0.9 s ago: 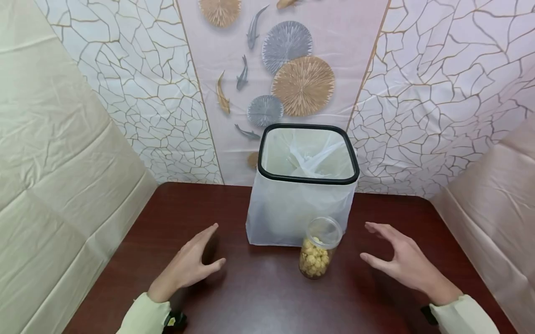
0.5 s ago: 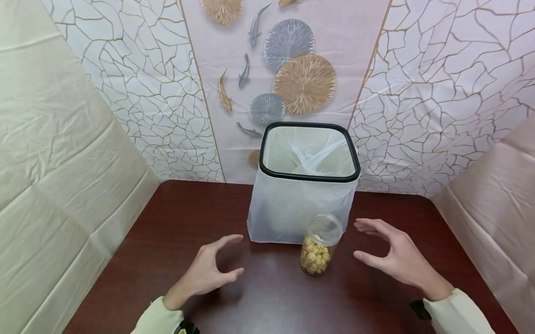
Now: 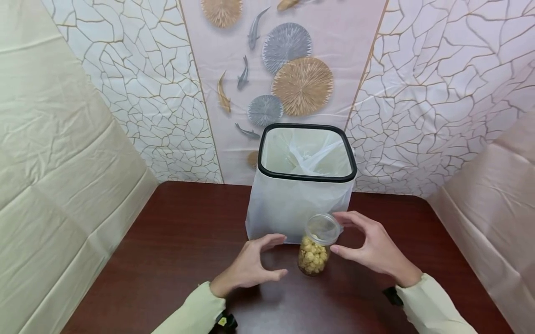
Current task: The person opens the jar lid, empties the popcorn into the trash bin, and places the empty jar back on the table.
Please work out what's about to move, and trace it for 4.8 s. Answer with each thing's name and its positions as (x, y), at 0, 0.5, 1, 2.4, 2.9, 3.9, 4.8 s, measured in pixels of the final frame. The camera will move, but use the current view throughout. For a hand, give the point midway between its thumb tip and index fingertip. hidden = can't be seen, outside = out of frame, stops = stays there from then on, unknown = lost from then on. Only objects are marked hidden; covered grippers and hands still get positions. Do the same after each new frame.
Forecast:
clear plastic jar: (318, 247) (318, 247) (318, 245) (279, 251) (271, 249) (271, 250) (275, 256)
clear round jar lid: (324, 228) (323, 227) (324, 227) (301, 247) (291, 246) (293, 247) (297, 255)
yellow popcorn: (313, 256) (313, 256) (314, 253) (269, 255) (259, 254) (259, 254) (262, 260)
left hand: (291, 252) (315, 244) (327, 247) (287, 250) (273, 247) (273, 247) (277, 256)
right hand: (335, 231) (325, 227) (323, 227) (306, 244) (296, 246) (293, 248) (295, 256)

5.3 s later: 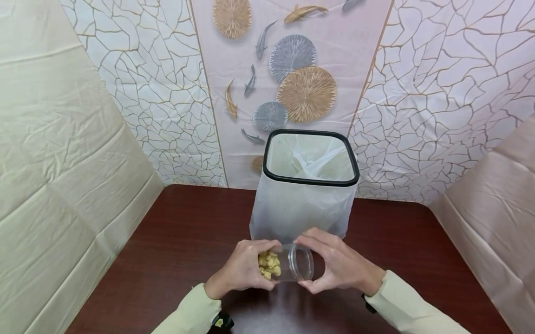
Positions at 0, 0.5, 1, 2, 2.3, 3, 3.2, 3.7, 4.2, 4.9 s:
clear plastic jar: (282, 263) (278, 259) (278, 259) (280, 261) (280, 260) (281, 261) (281, 261) (279, 261) (265, 254) (254, 254)
clear round jar lid: (303, 263) (296, 255) (297, 254) (299, 257) (301, 258) (302, 257) (302, 258) (303, 258) (326, 253) (343, 280)
yellow popcorn: (269, 264) (266, 263) (266, 263) (267, 265) (267, 265) (269, 265) (269, 266) (267, 265) (251, 260) (242, 260)
left hand: (286, 265) (283, 263) (281, 261) (283, 264) (283, 264) (285, 264) (285, 264) (284, 263) (269, 258) (260, 256)
right hand: (302, 263) (300, 249) (300, 253) (303, 254) (301, 256) (304, 256) (303, 256) (306, 256) (327, 251) (342, 276)

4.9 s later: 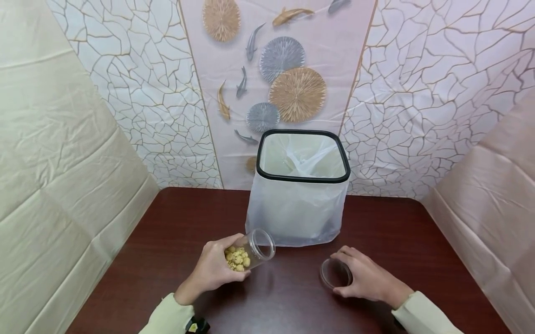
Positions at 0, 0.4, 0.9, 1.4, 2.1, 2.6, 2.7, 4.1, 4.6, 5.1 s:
clear plastic jar: (249, 252) (247, 253) (231, 239) (214, 201) (232, 154) (250, 147) (252, 146) (265, 141) (263, 142) (238, 148)
yellow popcorn: (237, 259) (236, 260) (219, 248) (201, 208) (216, 161) (234, 152) (237, 152) (275, 159) hidden hidden
left hand: (255, 254) (253, 254) (236, 242) (218, 204) (231, 161) (248, 150) (250, 148) (281, 125) (263, 132) (244, 156)
right hand: (336, 271) (337, 276) (345, 248) (364, 185) (339, 160) unknown

